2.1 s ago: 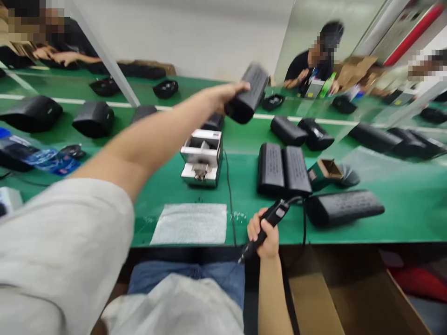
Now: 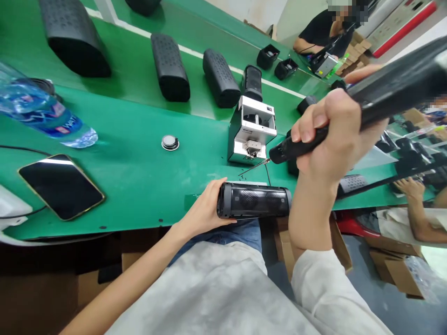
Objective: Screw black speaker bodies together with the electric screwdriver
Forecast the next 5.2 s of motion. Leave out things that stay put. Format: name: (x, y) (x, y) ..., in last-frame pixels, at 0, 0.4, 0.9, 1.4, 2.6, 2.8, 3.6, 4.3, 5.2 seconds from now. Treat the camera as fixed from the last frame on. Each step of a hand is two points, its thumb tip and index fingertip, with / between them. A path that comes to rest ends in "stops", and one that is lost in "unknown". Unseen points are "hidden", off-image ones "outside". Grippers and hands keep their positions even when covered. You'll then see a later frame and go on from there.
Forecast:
black electric screwdriver: (356, 112) (343, 118) (287, 122) (301, 112) (352, 110) (351, 127) (325, 141) (370, 121) (385, 135)
right hand: (336, 76)/(344, 84) (300, 90)/(332, 78) (239, 133)/(252, 132) (251, 127)/(266, 120) (329, 79)/(344, 86) (332, 97)/(358, 87) (281, 143)/(298, 142) (340, 97)/(364, 97) (365, 112)/(386, 114)

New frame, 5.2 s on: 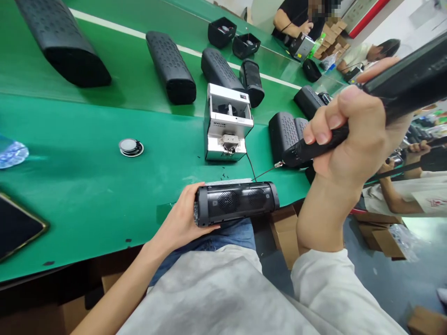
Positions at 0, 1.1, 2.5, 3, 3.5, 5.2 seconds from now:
black electric screwdriver: (367, 112) (321, 137) hidden (361, 142) (362, 128) (388, 144)
right hand: (341, 83)/(367, 83) (285, 139)/(302, 131) unknown

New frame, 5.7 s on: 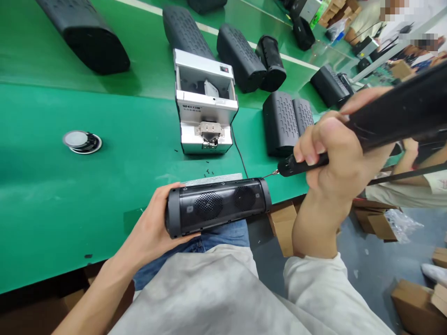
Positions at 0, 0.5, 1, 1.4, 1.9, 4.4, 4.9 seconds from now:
black speaker body: (219, 207) (222, 206) (221, 204) (221, 204) (221, 205) (208, 213) (209, 213)
black electric screwdriver: (363, 130) (340, 151) (427, 89) hidden hidden hidden hidden
left hand: (197, 225)/(184, 184) (198, 227)/(185, 184) (198, 227)/(184, 185) (199, 227)/(184, 184) (199, 228)/(184, 185) (204, 227)/(173, 185) (203, 230)/(176, 185)
right hand: (330, 128)/(362, 110) (322, 133)/(351, 123) unknown

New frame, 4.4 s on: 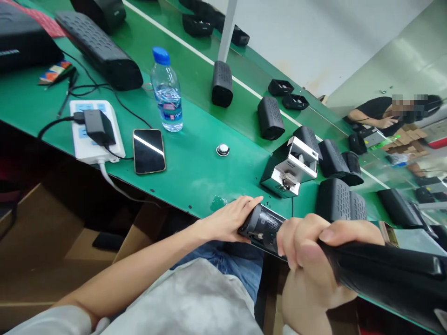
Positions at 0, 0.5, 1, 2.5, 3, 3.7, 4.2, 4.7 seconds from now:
black speaker body: (269, 230) (268, 230) (278, 233) stops
black electric screwdriver: (367, 270) hidden hidden hidden (373, 277) outside (425, 150) outside

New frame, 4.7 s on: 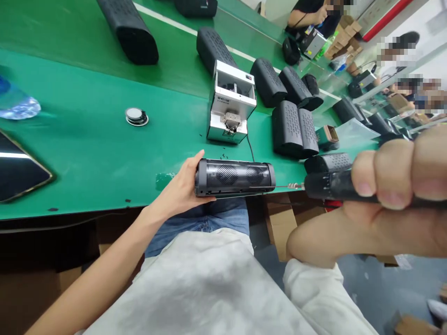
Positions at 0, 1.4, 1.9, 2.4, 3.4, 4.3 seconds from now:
black electric screwdriver: (381, 186) hidden (411, 18) outside (437, 69) outside

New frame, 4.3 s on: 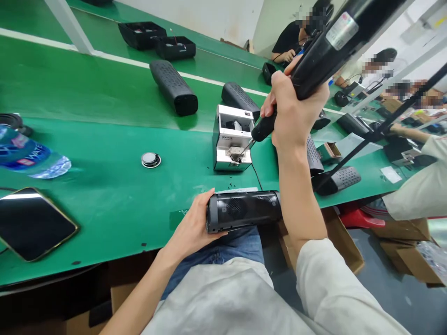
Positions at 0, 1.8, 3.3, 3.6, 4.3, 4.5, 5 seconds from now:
black electric screwdriver: (318, 63) hidden hidden (348, 103) (421, 117) outside outside

